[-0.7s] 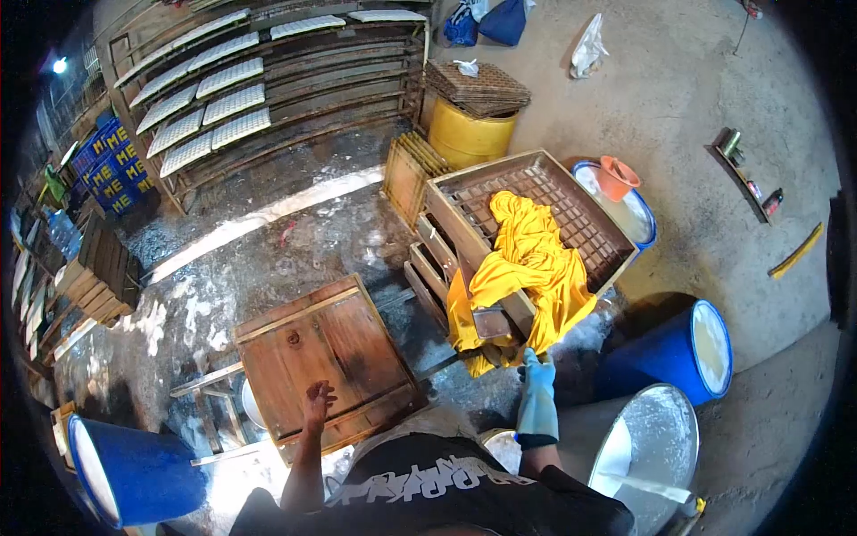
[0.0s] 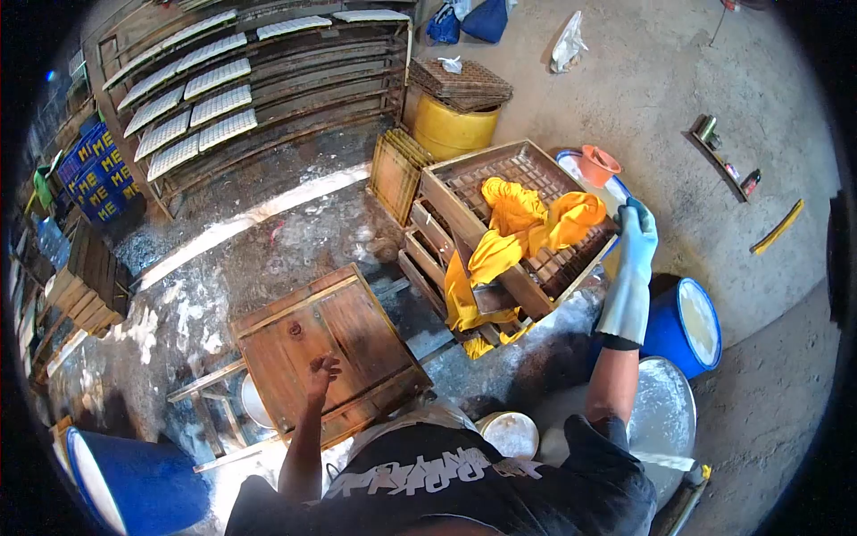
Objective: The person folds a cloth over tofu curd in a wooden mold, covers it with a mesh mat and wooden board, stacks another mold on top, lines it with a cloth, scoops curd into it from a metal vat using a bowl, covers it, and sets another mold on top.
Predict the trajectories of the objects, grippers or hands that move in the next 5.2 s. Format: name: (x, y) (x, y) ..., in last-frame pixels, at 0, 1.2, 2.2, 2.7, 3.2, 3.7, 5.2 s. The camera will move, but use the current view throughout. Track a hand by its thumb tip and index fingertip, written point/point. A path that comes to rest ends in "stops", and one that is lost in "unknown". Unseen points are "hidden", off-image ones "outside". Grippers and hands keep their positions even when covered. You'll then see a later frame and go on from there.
square wooden mold with grid bottom: (522, 221) (522, 221) (522, 221) (535, 241) (501, 280) (404, 346) (332, 344)
yellow cloth: (528, 225) (519, 226) (515, 240) (503, 255) (471, 295) (404, 363) (314, 364)
left hand: (329, 355)/(334, 359) (330, 362)/(335, 363) (484, 211)/(484, 210) (449, 231)/(433, 228) (403, 273)/(403, 271) (319, 356)/(328, 361) (240, 374)/(251, 375)
right hand: (624, 212)/(622, 207) (524, 288)/(536, 281) (632, 269)/(635, 269) (620, 290)/(615, 291) (581, 333)/(570, 333) (481, 329)/(476, 328) (398, 323)/(398, 320)

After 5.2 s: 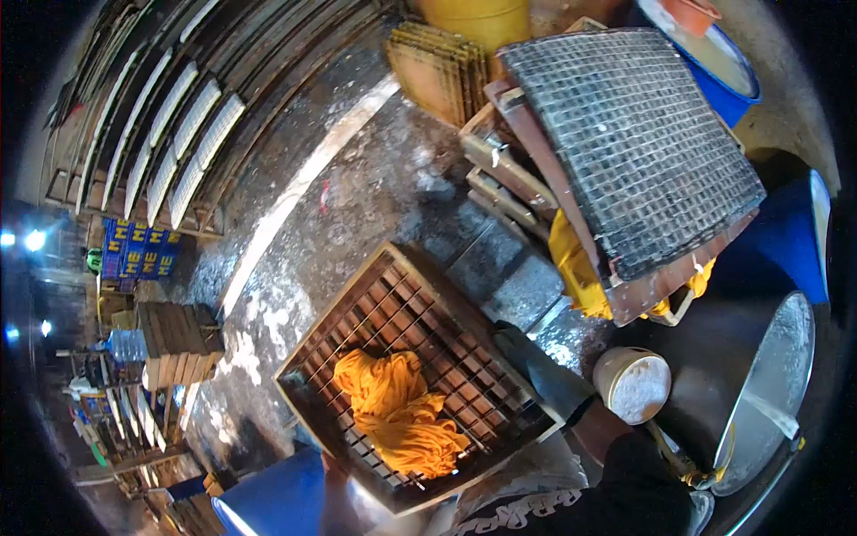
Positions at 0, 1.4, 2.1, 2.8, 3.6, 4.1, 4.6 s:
square wooden mold with grid bottom: (412, 378) (415, 413) (420, 411) (412, 399) (388, 392) stops
yellow cloth: (398, 413) (404, 425) (407, 424) (398, 418) (386, 437) outside outside
left hand: (324, 439)/(335, 434) (397, 507)/(394, 497) (397, 511)/(397, 508) (393, 500)/(387, 498) (361, 503)/(364, 498) outside outside
right hand: (491, 348)/(490, 340) (596, 471)/(583, 467) (532, 455)/(534, 444) (592, 420)/(604, 415) (363, 436)/(362, 414) outside unknown

